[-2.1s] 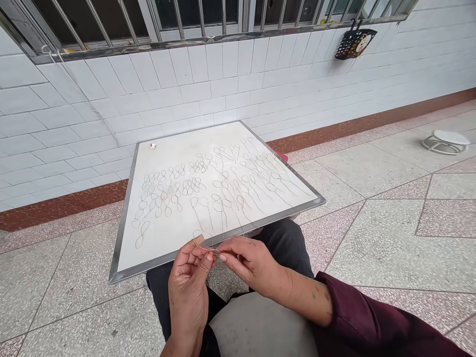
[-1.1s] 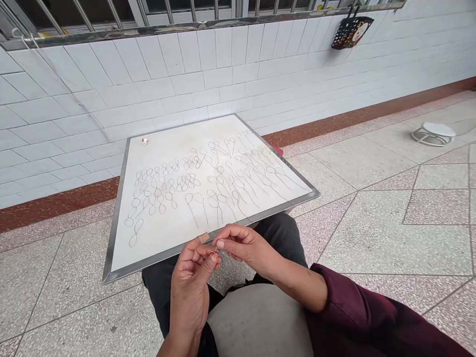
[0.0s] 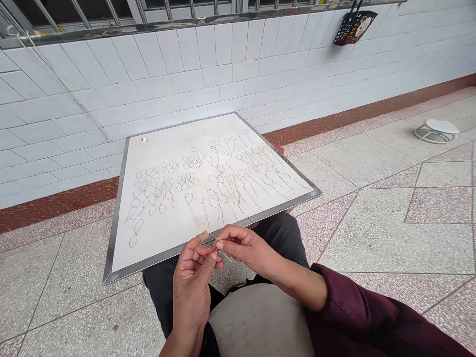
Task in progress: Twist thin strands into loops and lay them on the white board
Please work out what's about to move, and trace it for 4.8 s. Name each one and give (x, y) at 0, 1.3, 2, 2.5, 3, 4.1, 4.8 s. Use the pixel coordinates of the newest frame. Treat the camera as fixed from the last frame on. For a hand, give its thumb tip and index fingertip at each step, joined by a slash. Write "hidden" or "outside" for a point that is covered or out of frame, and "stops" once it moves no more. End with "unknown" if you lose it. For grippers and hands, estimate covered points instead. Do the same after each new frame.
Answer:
thin twisted strand loop: (214, 247) (175, 248) (176, 248) (176, 248) (194, 249) (182, 252) (214, 258)
left hand: (214, 251)/(204, 237) (171, 242)/(151, 232) (171, 242)/(152, 233) (171, 244)/(152, 234) (194, 247)/(175, 231) (179, 250)/(163, 240) (212, 257)/(203, 239)
right hand: (215, 243)/(219, 249) (215, 253)/(209, 251) (213, 264)/(199, 255) (213, 267)/(199, 258) (202, 261)/(199, 256) (209, 276)/(201, 271) (217, 253)/(211, 245)

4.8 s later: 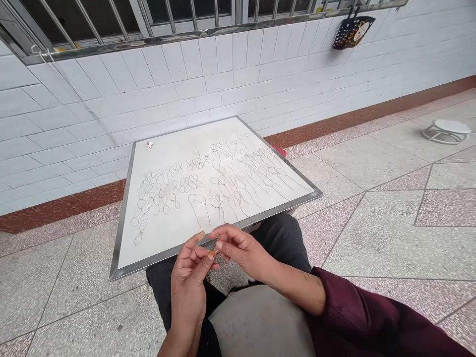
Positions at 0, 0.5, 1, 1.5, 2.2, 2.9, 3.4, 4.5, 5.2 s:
thin twisted strand loop: (213, 252) (214, 252) (215, 253) (219, 255) (220, 252) (216, 249) (220, 250) (188, 249) (191, 241)
left hand: (211, 251)/(203, 235) (211, 250)/(203, 236) (213, 252)/(205, 236) (221, 253)/(212, 233) (221, 252)/(217, 234) (221, 251)/(212, 232) (226, 255)/(215, 235) (185, 239)/(171, 230) (184, 229)/(173, 222)
right hand: (215, 246)/(211, 239) (216, 247)/(213, 240) (218, 238)/(213, 243) (219, 237)/(216, 246) (218, 234)/(216, 241) (217, 236)/(213, 238) (219, 235)/(213, 241) (212, 270)/(200, 263) (212, 257)/(211, 262)

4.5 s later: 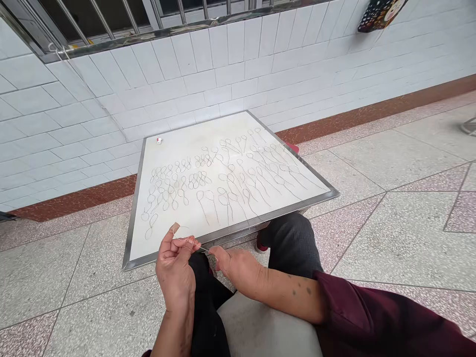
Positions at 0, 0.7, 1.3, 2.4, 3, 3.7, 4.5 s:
thin twisted strand loop: (196, 245) (198, 238) (205, 234) (195, 223) (189, 210) (195, 213) (195, 213)
thin twisted strand loop: hidden hidden hidden hidden hidden (181, 201) (228, 228)
left hand: (193, 236)/(180, 226) (192, 226)/(181, 218) (199, 221)/(189, 215) (192, 219)/(188, 210) (181, 201)/(175, 192) (182, 198)/(170, 187) (225, 231)/(212, 209)
right hand: (220, 267)/(208, 260) (220, 254)/(219, 259) (215, 241)/(213, 247) (280, 237)/(275, 236) (280, 239)/(274, 237) (280, 237)/(274, 238) (231, 229)/(228, 225)

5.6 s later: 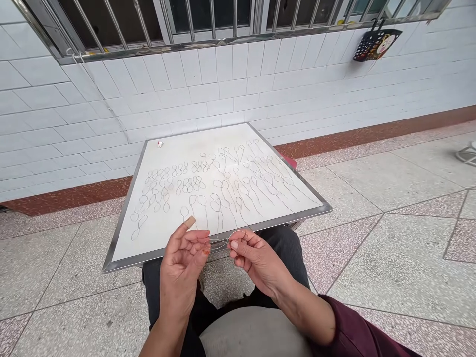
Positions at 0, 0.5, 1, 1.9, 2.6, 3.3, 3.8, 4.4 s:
thin twisted strand loop: (218, 245) (227, 246) (227, 247) (218, 253) (209, 253) (207, 252) (196, 248) (213, 262)
left hand: (206, 246)/(190, 220) (224, 242)/(216, 231) (223, 245)/(221, 230) (209, 243)/(199, 231) (205, 243)/(194, 229) (201, 243)/(190, 228) (195, 243)/(181, 226) (216, 254)/(207, 225)
right hand: (229, 244)/(230, 242) (231, 248)/(229, 249) (232, 245)/(226, 252) (229, 250)/(228, 254) (221, 266)/(214, 261) (223, 265)/(215, 266) (225, 274)/(209, 260) (225, 246)/(217, 238)

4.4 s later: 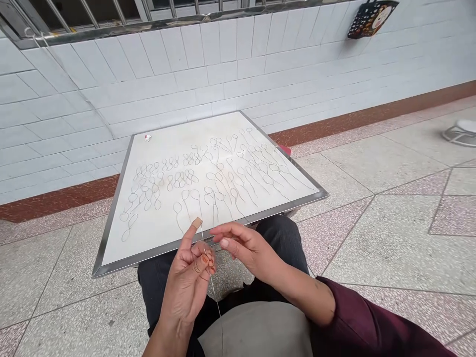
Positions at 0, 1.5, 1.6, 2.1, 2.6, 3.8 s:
thin twisted strand loop: (207, 261) (218, 251) (219, 249) (218, 249) (220, 251) (222, 251)
left hand: (210, 252)/(200, 221) (224, 255)/(209, 230) (221, 253)/(208, 230) (217, 253)/(206, 234) (217, 255)/(205, 236) (224, 256)/(208, 231)
right hand: (219, 243)/(211, 235) (215, 244)/(216, 243) (215, 245)/(215, 243) (217, 240)/(212, 244) (218, 235)/(213, 241) (218, 237)/(220, 239)

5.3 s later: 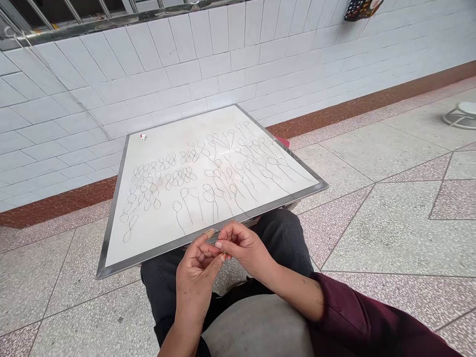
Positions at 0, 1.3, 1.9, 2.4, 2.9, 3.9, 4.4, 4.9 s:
thin twisted strand loop: (220, 247) (221, 243) (225, 242) (228, 241) (229, 249) (226, 244) stops
left hand: (225, 252)/(213, 234) (228, 250)/(219, 246) (232, 250)/(223, 249) (235, 249)/(226, 249) (235, 254)/(224, 240) (231, 251)/(221, 245) (231, 253)/(222, 247) (233, 254)/(226, 244)
right hand: (215, 242)/(222, 244) (225, 236)/(219, 236) (231, 235)/(226, 235) (235, 230)/(227, 235) (229, 251)/(228, 249) (231, 255)/(230, 250) (232, 268)/(228, 251) (231, 266)/(228, 255)

